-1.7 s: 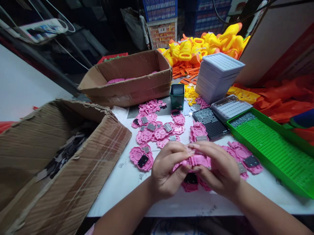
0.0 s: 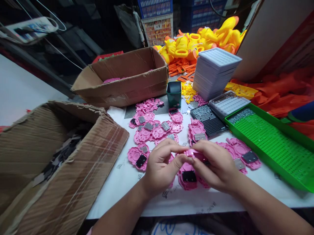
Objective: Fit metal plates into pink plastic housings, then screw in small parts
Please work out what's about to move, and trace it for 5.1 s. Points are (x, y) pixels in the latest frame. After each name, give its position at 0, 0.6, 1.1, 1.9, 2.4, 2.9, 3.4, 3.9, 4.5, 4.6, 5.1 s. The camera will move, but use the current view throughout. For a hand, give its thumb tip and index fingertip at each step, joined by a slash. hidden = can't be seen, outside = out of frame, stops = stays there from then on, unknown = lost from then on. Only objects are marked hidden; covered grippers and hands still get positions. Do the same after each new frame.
pink housing with black plate: (189, 155) (188, 158) (187, 159) (183, 160) (168, 169) (162, 177) stops
pink housing with silver plate: (161, 129) (161, 129) (161, 129) (161, 129) (161, 129) (161, 129) (157, 129) (153, 124) (165, 135) (168, 140) (157, 148)
left hand: (186, 158)/(190, 151) (187, 166)/(188, 155) (186, 168)/(190, 159) (180, 148)/(177, 140) (167, 156)/(171, 146) (158, 138)/(154, 129) (161, 135)/(154, 129) (162, 132)/(153, 124) (173, 142)/(164, 127) (173, 146)/(167, 128) (154, 129)/(178, 130)
right hand: (190, 158)/(190, 157) (192, 163)/(188, 158) (193, 166)/(189, 163) (192, 154)/(192, 140) (201, 143)/(201, 129) (206, 133)/(205, 128) (194, 99)/(195, 100) (191, 103)/(194, 99) (189, 105)/(190, 108) (193, 117)/(193, 120) (197, 139)/(197, 133)

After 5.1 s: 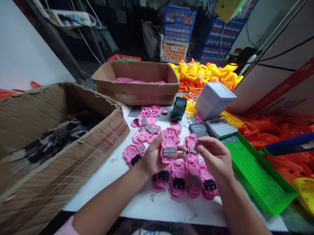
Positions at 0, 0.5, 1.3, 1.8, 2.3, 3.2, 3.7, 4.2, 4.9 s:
pink housing with silver plate: (169, 146) (179, 161) (177, 164) (185, 161) (188, 161) (179, 158) (173, 154) (186, 162) (181, 162)
left hand: (163, 131)/(181, 137) (186, 147)/(186, 161) (185, 148)/(190, 166) (190, 155)/(181, 171) (188, 157)/(190, 174) (175, 151)/(197, 156) (170, 139)/(188, 143) (180, 144)/(183, 144) (181, 149)/(178, 154)
right hand: (198, 148)/(198, 143) (190, 149)/(190, 149) (191, 152)/(187, 149) (190, 155)/(188, 155) (201, 155)/(192, 151) (160, 118)/(162, 118) (194, 141)/(193, 134) (194, 151)/(192, 145) (189, 158)/(188, 154)

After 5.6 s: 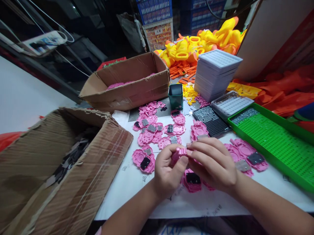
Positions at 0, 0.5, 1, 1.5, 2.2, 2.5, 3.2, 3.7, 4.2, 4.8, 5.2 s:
pink housing with silver plate: (181, 157) (157, 146) (176, 163) (181, 168) stops
pink housing with silver plate: (169, 142) (169, 142) (169, 142) (169, 142) (169, 142) (171, 142) (165, 131) (167, 136) (177, 135) (179, 140) (174, 141)
left hand: (183, 157)/(186, 153) (152, 130)/(154, 132) (182, 144)/(181, 137) (185, 148)/(183, 149) (168, 146)/(167, 139) (168, 147)/(164, 139) (165, 132)/(165, 128) (164, 132)/(165, 127) (169, 133)/(170, 131) (175, 147)/(172, 138) (171, 143)/(168, 136)
right hand: (189, 162)/(187, 156) (210, 149)/(207, 135) (205, 142)/(201, 132) (203, 141)/(200, 134) (219, 123)/(217, 119) (208, 101)/(206, 101) (193, 101)/(196, 99) (190, 142)/(190, 139) (196, 134)/(193, 133) (196, 136)/(195, 140) (198, 140)/(194, 142)

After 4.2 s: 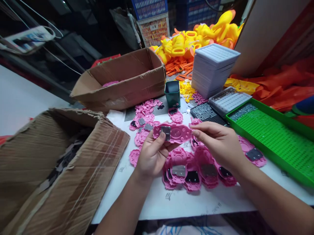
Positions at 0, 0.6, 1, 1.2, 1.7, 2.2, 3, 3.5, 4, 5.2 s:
pink housing with silver plate: (173, 134) (175, 139) (172, 139) (169, 141) (183, 147) (174, 149) (189, 155) (186, 162) (179, 165) (182, 165)
left hand: (165, 132)/(166, 129) (172, 146)/(168, 137) (167, 142)/(164, 135) (158, 140)/(154, 125) (178, 163)/(170, 132) (177, 156)/(173, 128) (200, 160)/(192, 136) (180, 153)/(186, 157) (179, 147)/(179, 151) (186, 150)/(183, 148)
right hand: (193, 132)/(190, 131) (193, 134)/(192, 138) (195, 139)/(192, 140) (192, 107)/(175, 127) (153, 113)/(154, 112) (154, 112)/(156, 111) (193, 145)/(187, 141) (188, 160)/(190, 155) (185, 164)/(181, 151) (187, 157)/(182, 150)

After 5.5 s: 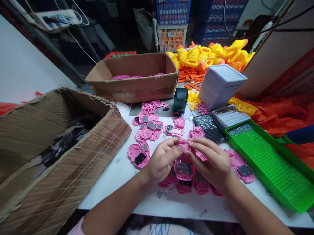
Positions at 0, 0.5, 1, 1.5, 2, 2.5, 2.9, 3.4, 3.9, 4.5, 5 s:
pink housing with silver plate: (184, 161) (183, 160) (183, 162) (182, 158) (180, 168) (179, 171) (178, 165) (189, 166) (184, 168) (182, 163) (185, 175)
left hand: (184, 146)/(184, 143) (181, 144)/(185, 150) (183, 146)/(188, 148) (183, 149)/(187, 149) (176, 150)/(180, 156) (181, 155)/(181, 160) (176, 146)/(178, 152) (190, 179)/(194, 162) (186, 175)/(192, 162) (184, 164)/(187, 160) (185, 178)/(176, 179)
right hand: (191, 152)/(187, 145) (191, 152)/(187, 145) (191, 154)/(188, 147) (189, 156)/(188, 151) (196, 177)/(191, 161) (189, 182)/(186, 164) (191, 175)/(187, 161) (196, 172)/(188, 162) (191, 174)/(187, 166) (187, 164)/(187, 164) (191, 177)/(190, 177)

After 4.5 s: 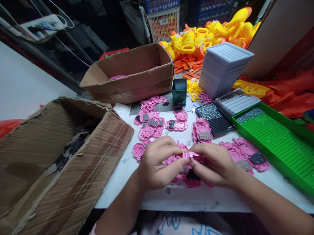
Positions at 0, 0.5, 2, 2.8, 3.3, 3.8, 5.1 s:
pink housing with silver plate: (185, 159) (190, 171) (160, 158) (158, 161) stops
pink housing with black plate: (139, 153) (139, 153) hidden (138, 159) (109, 146) (130, 132) (172, 134)
left hand: (188, 161)/(190, 156) (190, 174)/(180, 177) (161, 144)/(159, 146) (142, 166)/(150, 151) (140, 140)/(133, 137) (145, 117)/(148, 119) (169, 132)/(160, 122)
right hand: (191, 160)/(190, 160) (197, 173)/(196, 173) (196, 143)/(192, 133) (195, 144)/(191, 138) (207, 103)/(205, 106) (190, 98)/(190, 95) (193, 133)/(191, 132)

